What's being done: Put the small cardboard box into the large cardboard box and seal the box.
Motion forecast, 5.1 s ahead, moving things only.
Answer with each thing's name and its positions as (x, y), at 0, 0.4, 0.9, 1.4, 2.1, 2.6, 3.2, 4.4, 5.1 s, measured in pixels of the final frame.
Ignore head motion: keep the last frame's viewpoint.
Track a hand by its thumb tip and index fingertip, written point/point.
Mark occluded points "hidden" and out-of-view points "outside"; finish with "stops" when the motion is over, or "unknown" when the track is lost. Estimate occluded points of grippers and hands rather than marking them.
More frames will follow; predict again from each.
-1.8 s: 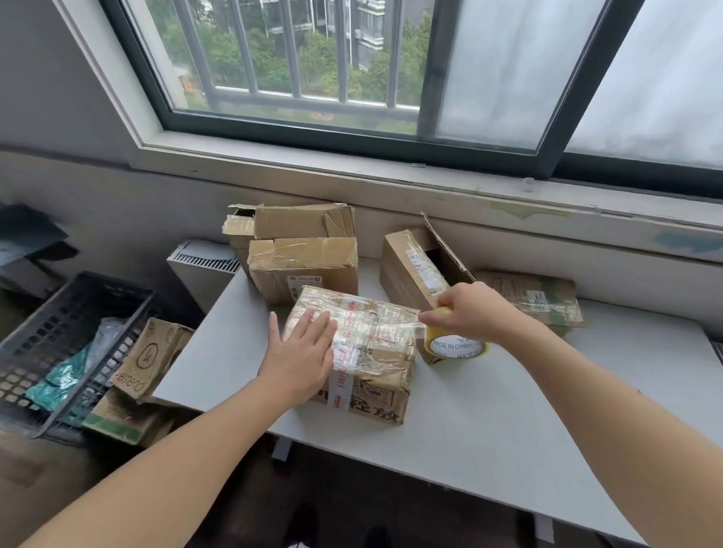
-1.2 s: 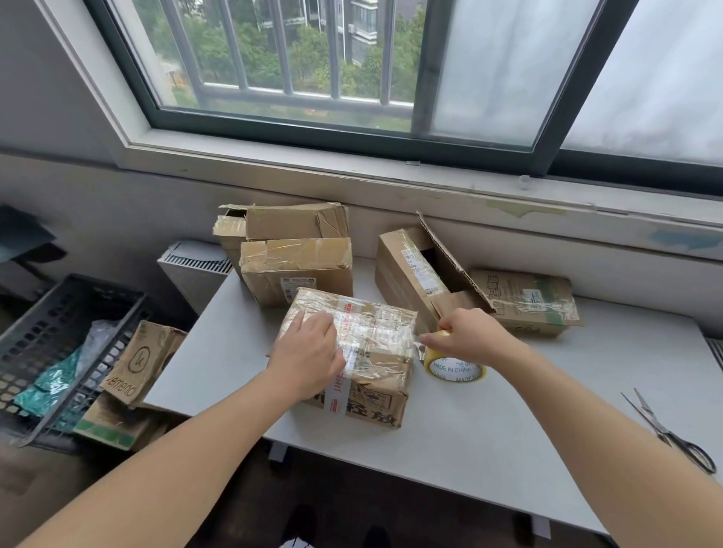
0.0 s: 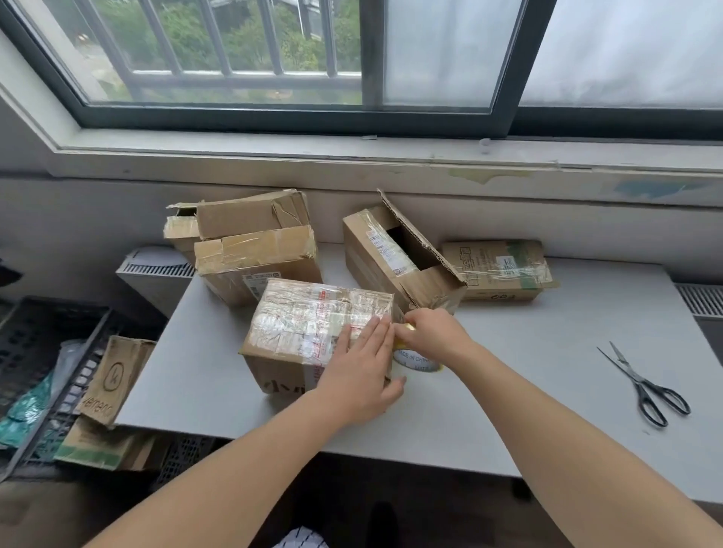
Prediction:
taped cardboard box with red-lettered tape: (317, 341) (314, 344) (335, 346) (303, 327) (325, 349) (322, 353) (319, 370) (335, 379) (336, 380)
yellowish roll of clear packing tape: (416, 351) (415, 351) (332, 299) (347, 310) (348, 326) (344, 326) (356, 334) (420, 332) (438, 339)
left hand: (404, 373)/(392, 320) (371, 365)/(367, 315) (298, 294)/(309, 274) (261, 283)/(270, 267) (274, 293)/(280, 280) (294, 312)/(273, 278) (322, 354)/(284, 311) (333, 355)/(270, 306) (332, 388)/(338, 290)
right hand: (394, 324)/(412, 337) (392, 314)/(426, 335) (318, 270)/(330, 291) (313, 271)/(356, 295) (314, 279)/(344, 310) (329, 291)/(359, 320) (322, 284)/(368, 311) (386, 306)/(421, 322) (411, 330)/(455, 338)

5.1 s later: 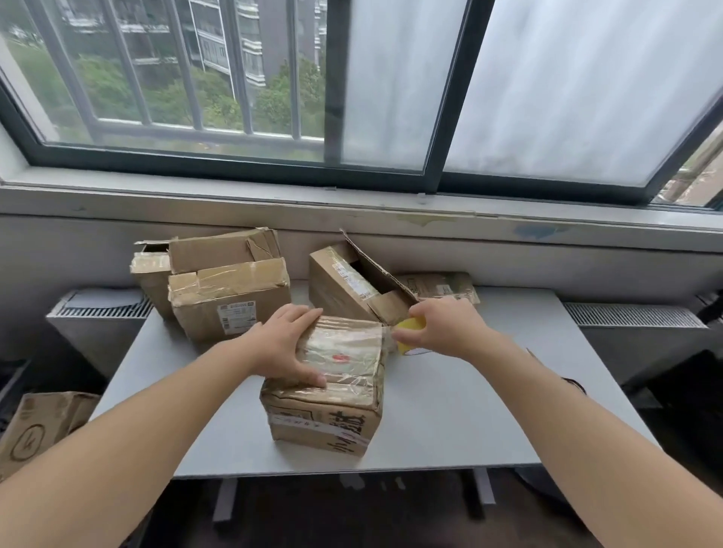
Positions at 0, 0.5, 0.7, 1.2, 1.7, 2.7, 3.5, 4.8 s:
taped cardboard box with red-lettered tape: (328, 382) (347, 378) (352, 378) (368, 373) (366, 367) (356, 374) (356, 369) (303, 347)
yellowish roll of clear packing tape: (411, 336) (405, 306) (404, 295) (391, 278) (390, 270) (361, 271) (362, 279) (349, 296)
left hand: (329, 383)/(321, 307) (319, 369)/(302, 334) (325, 383)/(306, 347) (351, 389)/(318, 373) (368, 295)/(373, 299) (356, 316)/(356, 323) (345, 320)/(353, 315) (314, 302)/(316, 296)
right hand: (390, 330)/(423, 334) (390, 309)/(408, 305) (389, 298)/(408, 294) (370, 285)/(386, 274) (372, 276)/(387, 266) (339, 285)/(359, 270) (342, 292)/(360, 277) (319, 284)/(350, 286)

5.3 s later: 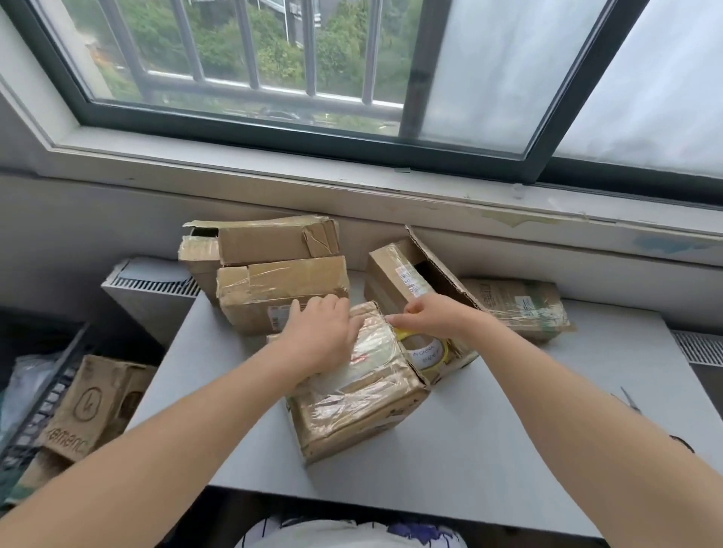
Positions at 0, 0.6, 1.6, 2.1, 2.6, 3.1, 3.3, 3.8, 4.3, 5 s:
taped cardboard box with red-lettered tape: (350, 384) (348, 397) (343, 426) (342, 426) (345, 426) (350, 429) stops
yellowish roll of clear packing tape: (421, 348) (420, 361) (296, 400) (395, 408) (476, 413) (485, 415) (484, 417) (463, 423) stops
left hand: (361, 317)/(344, 315) (422, 346)/(369, 305) (305, 432)/(290, 369) (297, 448)/(288, 382) (295, 448)/(291, 380) (297, 444)/(295, 376) (297, 441)/(295, 374) (295, 387)/(282, 362) (353, 419)/(305, 344) (414, 413)/(367, 365)
right hand: (385, 318)/(416, 328) (388, 329)/(414, 344) (258, 370)/(298, 379) (351, 392)/(399, 393) (419, 388)/(474, 391) (429, 397)/(475, 398) (429, 409)/(476, 404) (424, 410)/(468, 410) (422, 409)/(464, 412) (417, 407)/(459, 413)

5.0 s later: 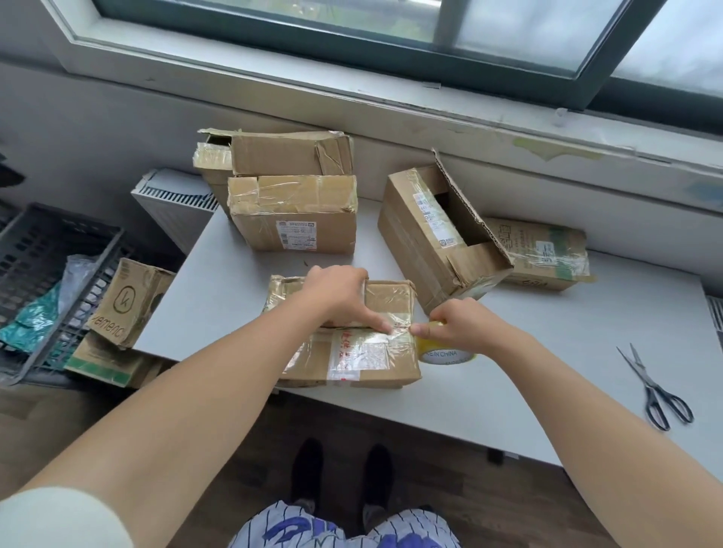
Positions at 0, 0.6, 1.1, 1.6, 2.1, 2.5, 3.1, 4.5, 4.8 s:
taped cardboard box with red-lettered tape: (342, 333) (332, 345) (335, 344) (329, 337) (378, 295) (356, 283) (339, 283) (349, 276) (353, 276)
yellowish roll of clear packing tape: (444, 346) (441, 344) (440, 340) (431, 326) (451, 256) (366, 241) (329, 248) (438, 313) (435, 320)
left hand: (401, 329)/(365, 285) (364, 295)/(317, 303) (364, 292)/(317, 297) (404, 376)/(405, 285) (380, 323)/(396, 215) (346, 280)/(329, 202) (315, 268)/(302, 218) (314, 256)/(320, 216) (310, 254)/(318, 228)
right hand: (407, 327)/(447, 337) (403, 327)/(440, 336) (402, 322)/(435, 334) (394, 313)/(431, 321) (437, 202)/(457, 233) (334, 216)/(350, 237) (293, 215)/(335, 244) (411, 305)/(387, 274) (411, 315)/(384, 285)

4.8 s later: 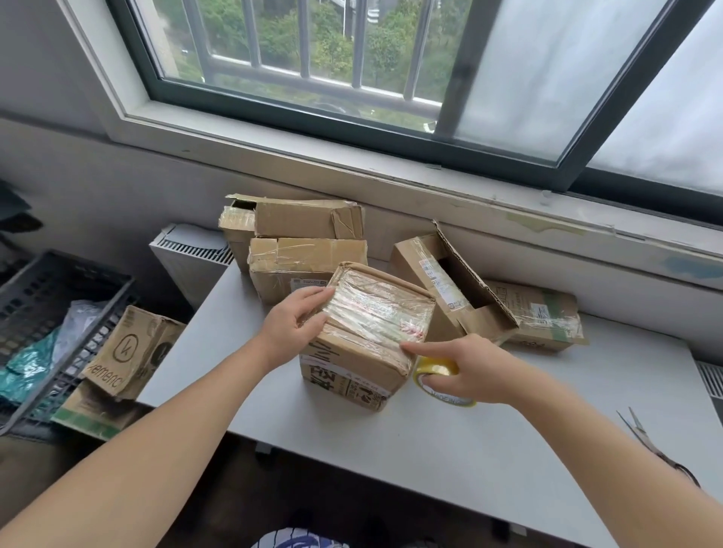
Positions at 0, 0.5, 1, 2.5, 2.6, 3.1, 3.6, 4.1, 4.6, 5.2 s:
taped cardboard box with red-lettered tape: (365, 334) (366, 335) (369, 333) (374, 380) (374, 380) (380, 378) (386, 377) (389, 379) (396, 371) (390, 367)
yellowish roll of clear packing tape: (445, 381) (438, 375) (435, 371) (320, 368) (321, 372) (482, 395) (521, 387) (481, 397) (478, 405) (476, 391)
left hand: (326, 313)/(334, 288) (399, 382)/(388, 325) (394, 391)/(421, 305) (342, 398)/(323, 335) (346, 398)/(329, 336) (343, 399)/(338, 350) (341, 398)/(338, 351) (351, 396)/(343, 345) (465, 434)/(455, 367) (425, 398)/(440, 352)
right hand: (422, 375)/(397, 345) (419, 375)/(396, 342) (421, 380)/(403, 328) (335, 370)/(295, 347) (332, 379)/(294, 353) (480, 388)/(435, 365) (516, 390)/(477, 369) (480, 408)/(451, 377) (468, 417)/(454, 382) (482, 389)/(452, 354)

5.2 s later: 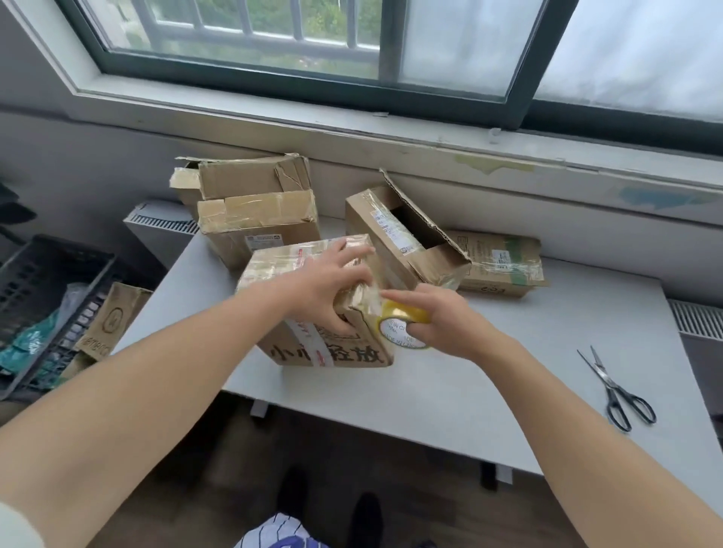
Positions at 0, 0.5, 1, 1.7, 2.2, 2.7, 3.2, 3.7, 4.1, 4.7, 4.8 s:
taped cardboard box with red-lettered tape: (319, 305) (254, 298) (251, 291) (264, 297) (278, 337) (279, 345) (279, 344) (279, 335) stops
yellowish roll of clear packing tape: (403, 324) (244, 265) (269, 281) (358, 242) (366, 226) (349, 239) (354, 247) (353, 239) (351, 250) (349, 277) (349, 277)
left hand: (352, 332)/(369, 290) (229, 308)/(239, 259) (231, 319)/(226, 250) (249, 274)/(238, 285) (324, 306)/(351, 279) (308, 294)/(329, 281) (311, 294)/(321, 289) (308, 288)/(326, 280) (307, 289)/(309, 282) (308, 290)/(329, 281) (306, 292)/(325, 288)
right hand: (411, 322)/(379, 290) (249, 264)/(216, 233) (271, 276)/(226, 258) (385, 235)/(344, 220) (385, 199)/(360, 181) (368, 225)/(349, 202) (375, 230)/(358, 213) (381, 227)/(358, 209) (364, 240)/(349, 228) (353, 269)/(349, 263) (351, 269)/(348, 264)

